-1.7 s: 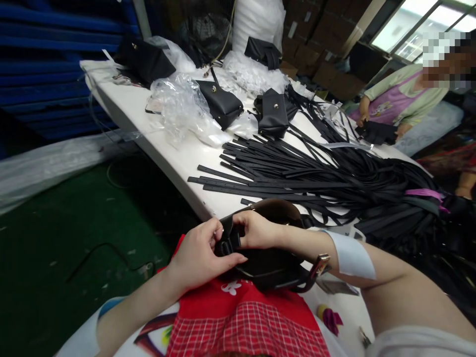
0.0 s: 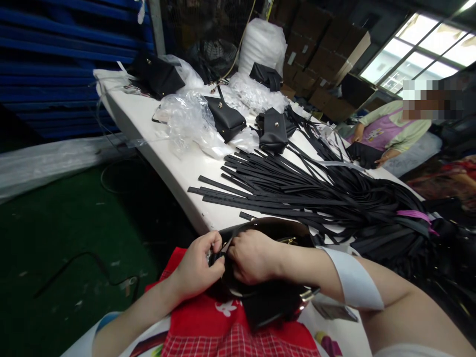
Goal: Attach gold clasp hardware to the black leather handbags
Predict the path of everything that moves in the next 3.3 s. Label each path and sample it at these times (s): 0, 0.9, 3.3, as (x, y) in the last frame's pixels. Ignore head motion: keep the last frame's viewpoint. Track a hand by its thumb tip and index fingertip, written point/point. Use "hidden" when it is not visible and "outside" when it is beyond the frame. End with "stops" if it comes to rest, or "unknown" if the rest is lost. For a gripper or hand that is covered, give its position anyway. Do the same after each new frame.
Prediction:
black leather handbag: (268, 270) (268, 280) (248, 217)
left hand: (219, 258)/(213, 254) (218, 296)/(219, 287) unknown
right hand: (233, 270)/(239, 259) (239, 293)/(242, 293) (265, 204)/(270, 199)

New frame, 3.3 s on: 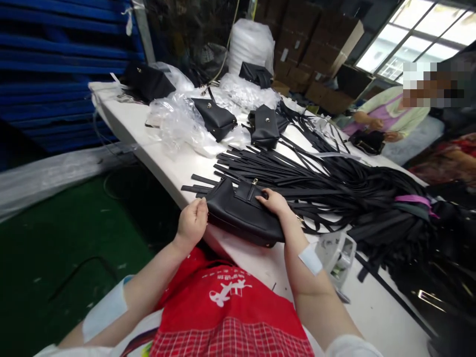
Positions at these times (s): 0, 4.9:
black leather handbag: (242, 211) (265, 118)
black leather handbag: (265, 127) (217, 229)
right hand: (257, 197)/(262, 192) (220, 205)/(223, 209)

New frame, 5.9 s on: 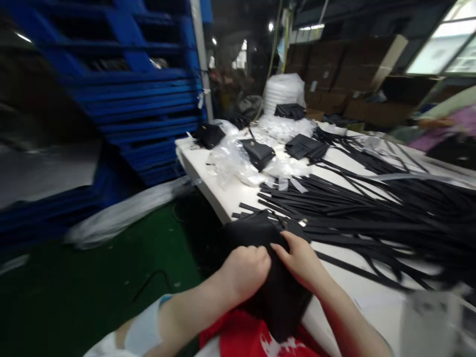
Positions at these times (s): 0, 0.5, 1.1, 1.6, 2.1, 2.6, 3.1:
black leather handbag: (268, 270) (277, 251) (278, 263) (292, 250) (298, 258) stops
left hand: (264, 263)/(267, 261) (270, 253)/(269, 256) (243, 222)/(244, 217) (241, 227)/(242, 231) (265, 225)/(266, 219) (273, 231)/(273, 221) (273, 238)/(269, 226)

